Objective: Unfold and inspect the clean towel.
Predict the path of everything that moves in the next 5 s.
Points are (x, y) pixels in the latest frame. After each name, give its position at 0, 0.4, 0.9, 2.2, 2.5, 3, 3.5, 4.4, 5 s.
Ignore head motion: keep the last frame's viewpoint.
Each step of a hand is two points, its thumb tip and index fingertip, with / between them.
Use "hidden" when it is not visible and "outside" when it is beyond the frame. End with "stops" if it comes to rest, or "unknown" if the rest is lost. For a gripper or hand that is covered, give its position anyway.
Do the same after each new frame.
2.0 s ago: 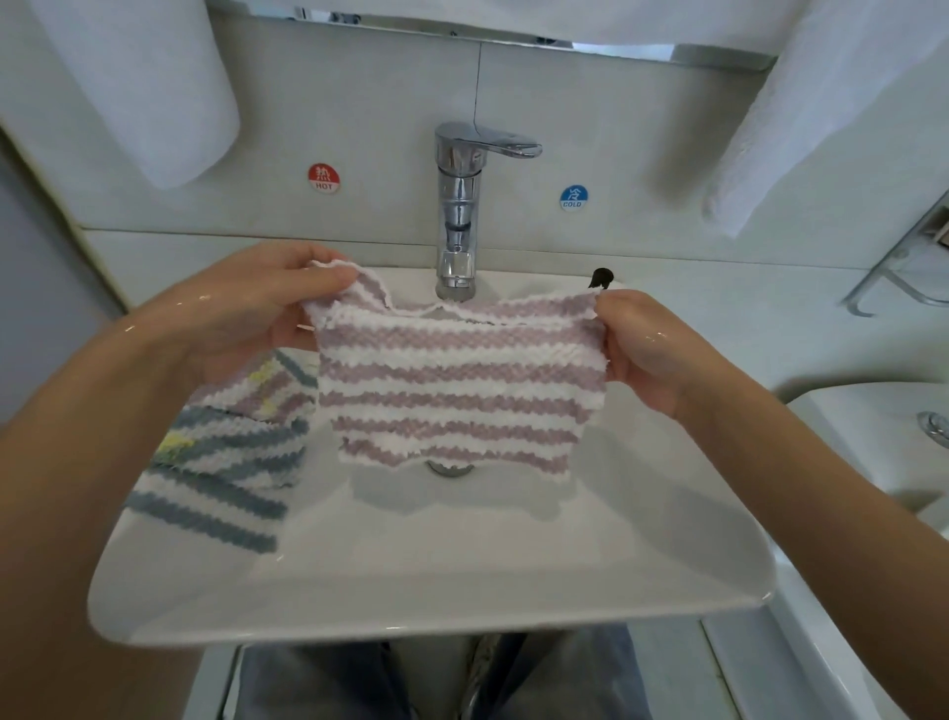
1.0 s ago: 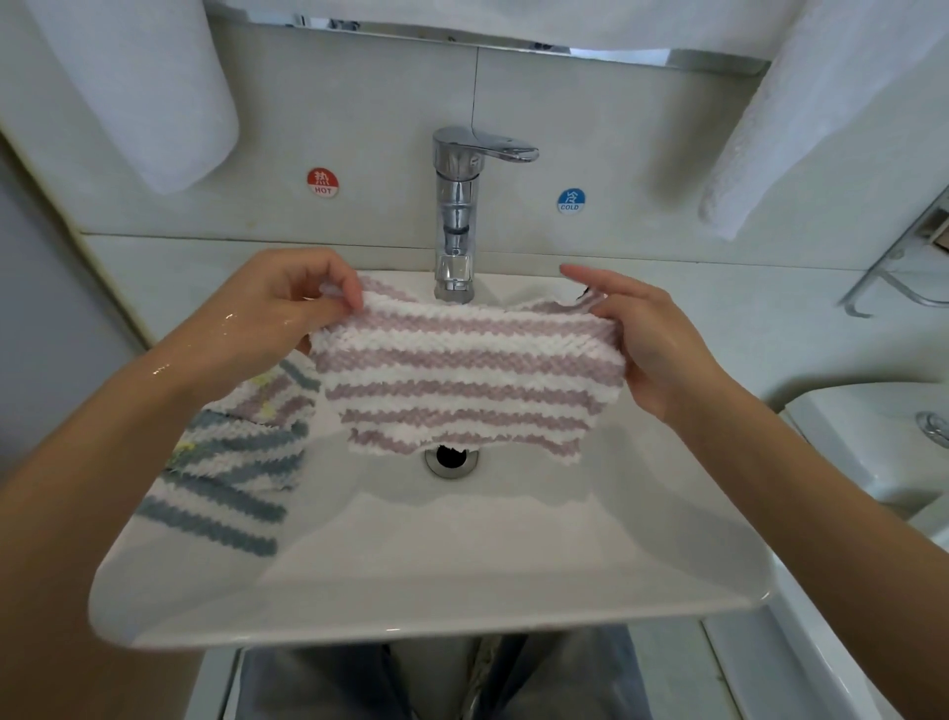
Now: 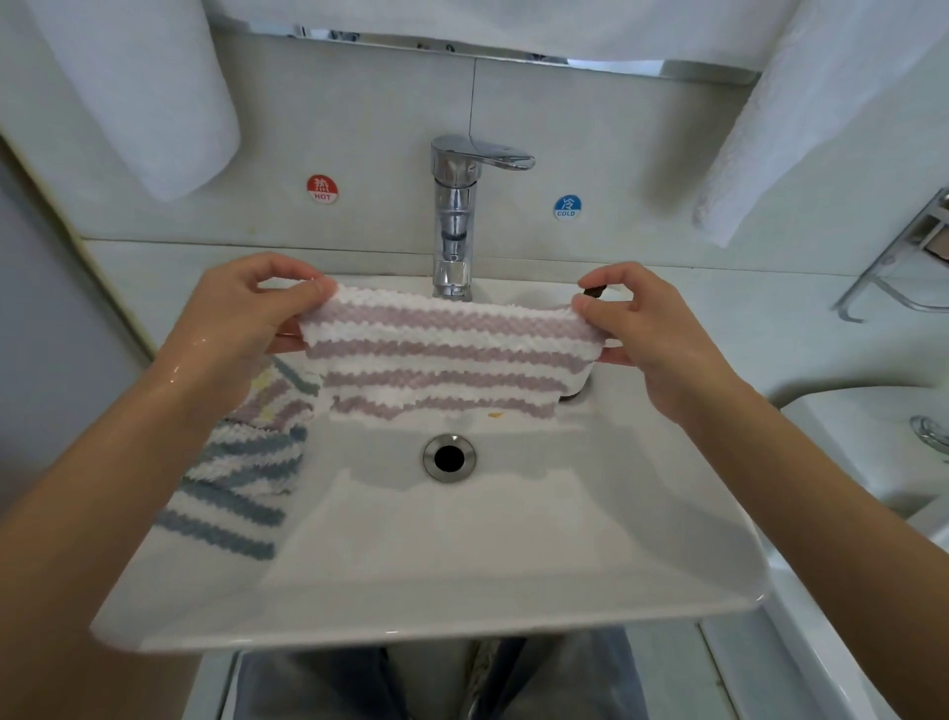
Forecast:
pink and white striped towel: (451, 353) (451, 346) (462, 343) (496, 386) (510, 379) (635, 393) (694, 429) (661, 344) (651, 330)
left hand: (333, 281)/(327, 279) (336, 316)/(340, 270) (336, 307)/(342, 273) (491, 359)/(496, 345) (472, 389)/(529, 344) (587, 379)/(591, 370) (677, 422)/(639, 373) (659, 370)/(653, 320) (646, 374)/(668, 341)
right hand: (572, 297)/(577, 287) (568, 336)/(560, 304) (582, 312)/(575, 294) (485, 340)/(490, 343) (504, 354)/(513, 335) (688, 325)/(665, 338) (715, 387)/(713, 386) (652, 367)/(652, 324) (663, 353)/(661, 320)

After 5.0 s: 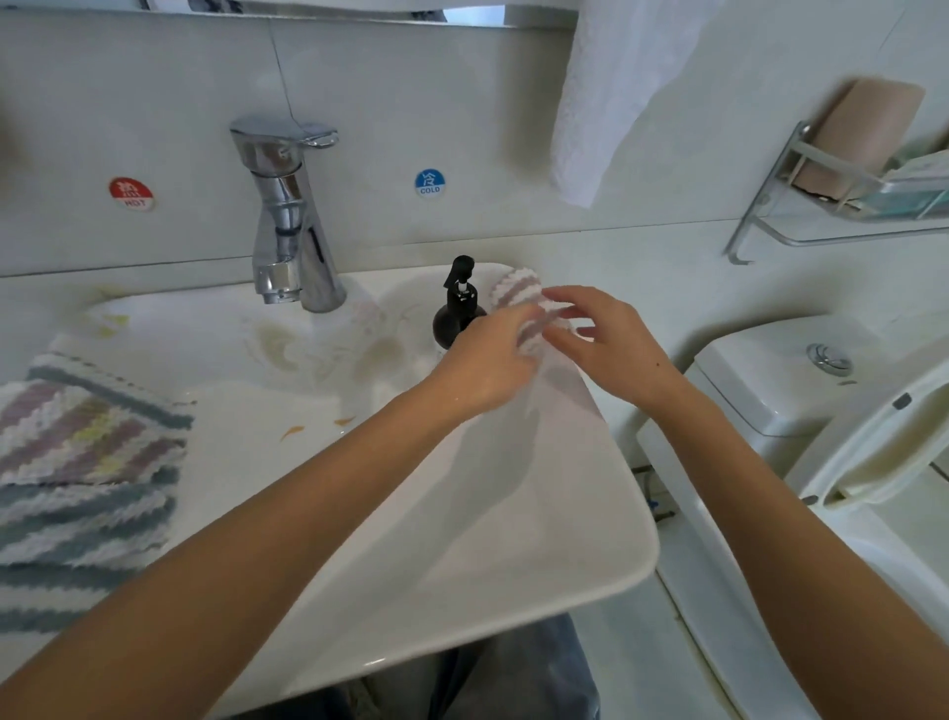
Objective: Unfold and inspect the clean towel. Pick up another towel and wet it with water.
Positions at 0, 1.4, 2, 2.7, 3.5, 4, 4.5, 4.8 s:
pink and white striped towel: (528, 306) (421, 316) stops
pink and white striped towel with yellow stain: (82, 436) (82, 436) (82, 436) (81, 438) (301, 402) (342, 424) (368, 384) (371, 381)
green and white striped towel with yellow stain: (71, 537) outside (15, 563) outside stops
left hand: (527, 354)/(548, 314) outside outside outside (252, 346)/(262, 341) (282, 353)/(297, 350) (348, 392)/(345, 327) (324, 377)/(338, 325)
right hand: (545, 328)/(540, 292) (241, 525)/(226, 497) (245, 525)/(230, 498) (248, 513)/(234, 484) (313, 380)/(280, 365) (340, 374)/(348, 394) (356, 340)/(333, 347) (371, 321)/(349, 328)

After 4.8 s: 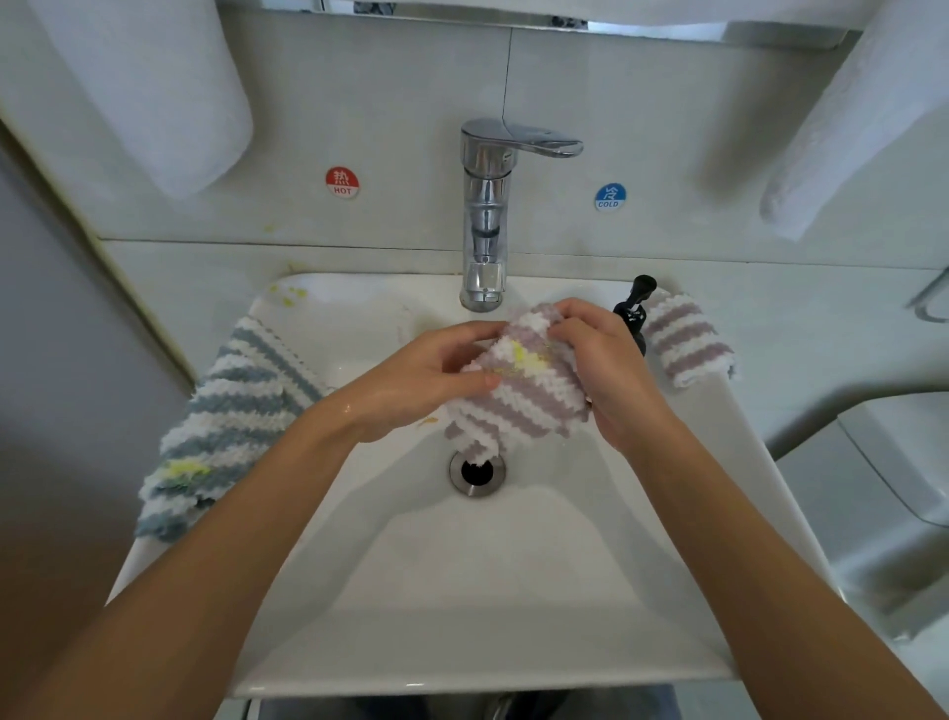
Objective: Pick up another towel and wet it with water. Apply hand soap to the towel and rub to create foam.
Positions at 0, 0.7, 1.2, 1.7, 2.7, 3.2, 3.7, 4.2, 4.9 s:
pink and white striped towel with yellow stain: (519, 386) (490, 389) (487, 406) (473, 403) (417, 422) (552, 383) (612, 372) (606, 374) (560, 380)
left hand: (498, 378)/(520, 329) (485, 342)/(510, 318) (506, 383)/(516, 349) (494, 379)/(502, 344) (440, 398)/(467, 369) (559, 371)/(565, 312) (631, 352)/(613, 295) (629, 358)/(607, 302) (561, 375)/(582, 310)
right hand: (548, 329)/(533, 334) (516, 341)/(517, 338) (563, 259)/(581, 225) (532, 123)/(549, 147) (529, 152)/(529, 107) (639, 281)/(641, 219) (629, 326)/(621, 279) (622, 330)/(624, 285) (627, 327)/(627, 284)

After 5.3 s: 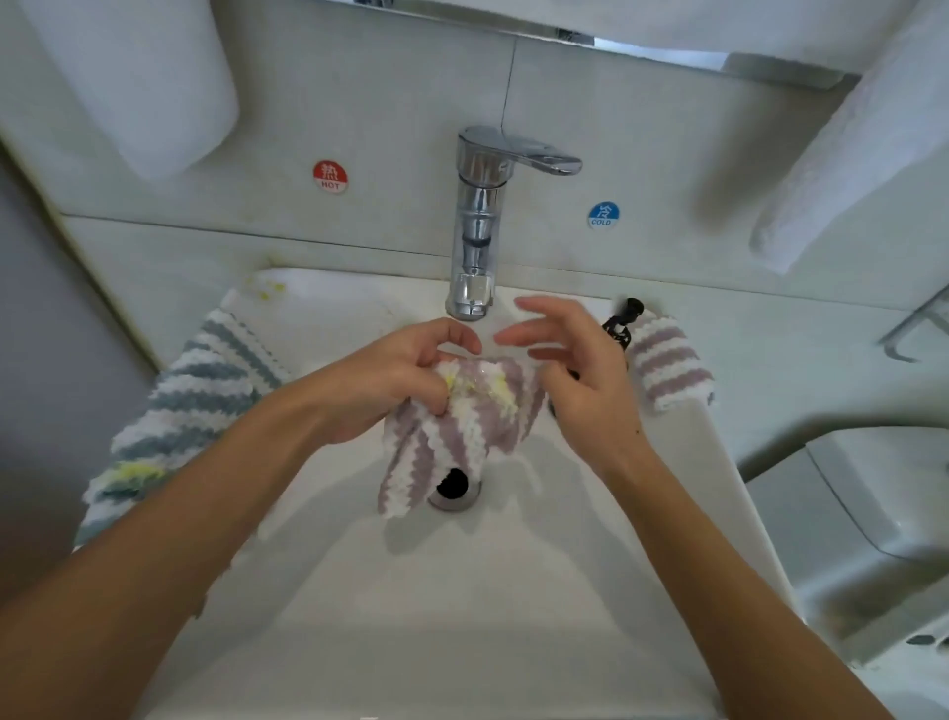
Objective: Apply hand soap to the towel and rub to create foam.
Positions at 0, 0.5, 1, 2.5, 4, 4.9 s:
pink and white striped towel with yellow stain: (460, 419) (458, 422) (465, 412) (492, 413) (515, 426) (526, 441)
left hand: (438, 415)/(481, 364) (436, 406)/(442, 393) (438, 382)/(431, 376) (474, 318)/(499, 340) (492, 340)/(503, 388) (510, 354)/(516, 404)
right hand: (545, 374)/(510, 310) (494, 401)/(475, 382) (485, 392)/(498, 408) (503, 314)/(524, 359) (526, 341)/(539, 377) (510, 346)/(505, 366)

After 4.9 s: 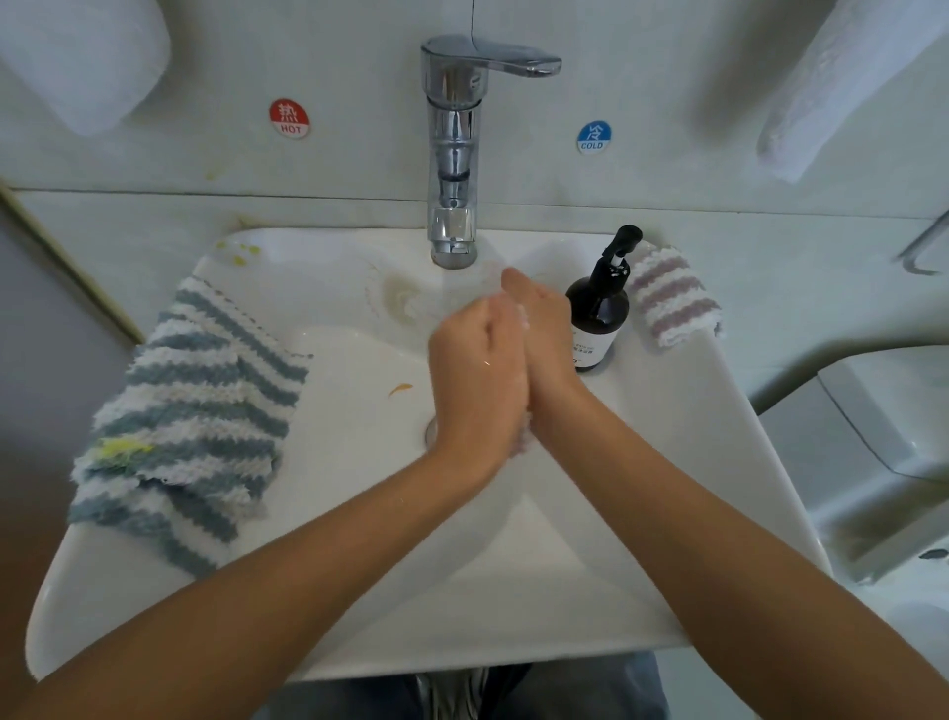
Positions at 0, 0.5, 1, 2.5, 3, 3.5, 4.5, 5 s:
pink and white striped towel with yellow stain: (523, 386) (495, 390) (474, 370) (482, 375) (475, 371) (472, 371) (459, 377) (450, 373)
left hand: (500, 295)/(509, 346) (474, 274)/(488, 323) (453, 294)/(466, 335) (452, 264)/(468, 311) (443, 280)/(459, 327) (476, 280)/(455, 322) (417, 351)/(425, 349) (483, 360)/(479, 357)
right hand: (500, 289)/(496, 309) (499, 288)/(505, 316) (482, 282)/(493, 344) (485, 292)/(492, 341) (473, 282)/(475, 342) (467, 271)/(491, 326) (533, 359)/(518, 364) (459, 339)/(498, 364)

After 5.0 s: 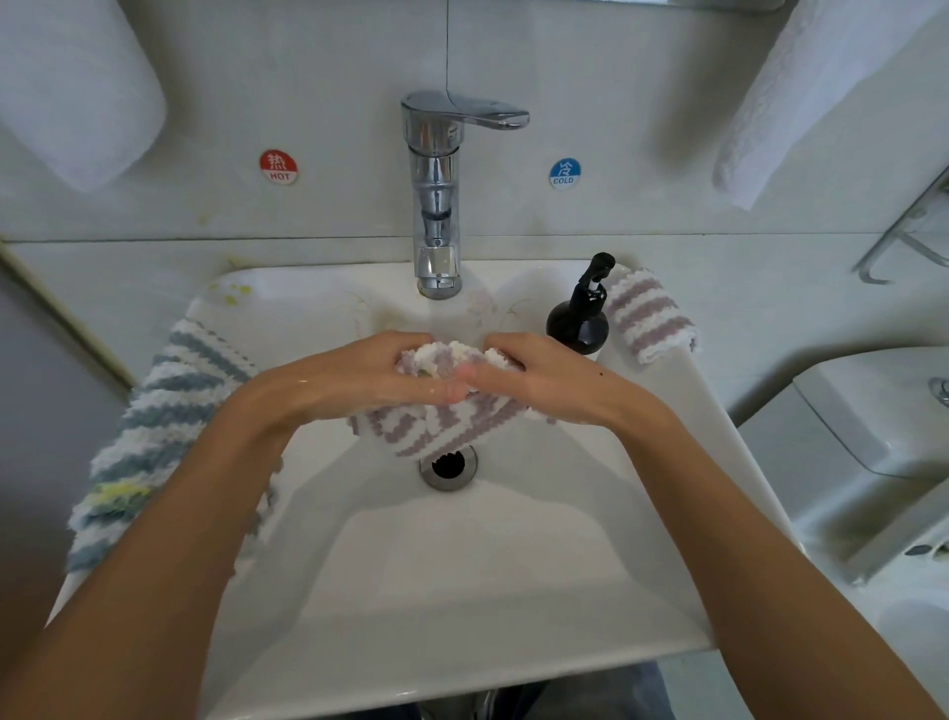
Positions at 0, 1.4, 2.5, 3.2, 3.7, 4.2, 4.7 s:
pink and white striped towel with yellow stain: (442, 401) (463, 405) (462, 384) (467, 372) (465, 357) (463, 355) (500, 365)
left hand: (473, 387)/(468, 383) (428, 407)/(445, 397) (443, 413)/(448, 404) (457, 415)/(464, 411) (465, 328)/(440, 366) (447, 320)/(451, 361) (486, 360)/(507, 397)
right hand: (449, 367)/(488, 389) (512, 368)/(511, 359) (482, 397)/(487, 390) (459, 367)/(470, 365) (470, 328)/(499, 350) (464, 333)/(459, 359) (473, 316)/(468, 325)

